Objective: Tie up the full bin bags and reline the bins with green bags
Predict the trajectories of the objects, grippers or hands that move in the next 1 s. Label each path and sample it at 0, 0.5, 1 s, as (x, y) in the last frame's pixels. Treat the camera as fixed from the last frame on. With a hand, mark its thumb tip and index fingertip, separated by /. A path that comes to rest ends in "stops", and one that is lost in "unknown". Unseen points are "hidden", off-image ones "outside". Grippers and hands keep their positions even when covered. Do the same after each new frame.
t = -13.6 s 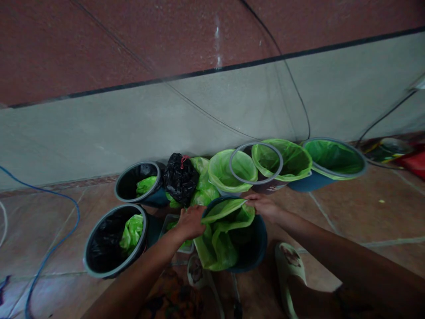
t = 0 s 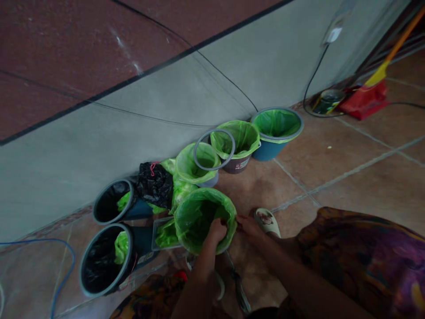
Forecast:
left hand: (224, 226)/(226, 221) (231, 233)/(233, 231) (228, 239)/(231, 237)

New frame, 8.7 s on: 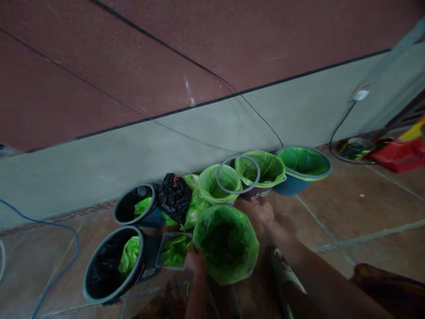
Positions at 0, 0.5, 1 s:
grey bin rim ring: (238, 175) (240, 169) (227, 229)
left hand: (197, 250)/(196, 248) (196, 246)/(192, 248) (190, 232)/(195, 235)

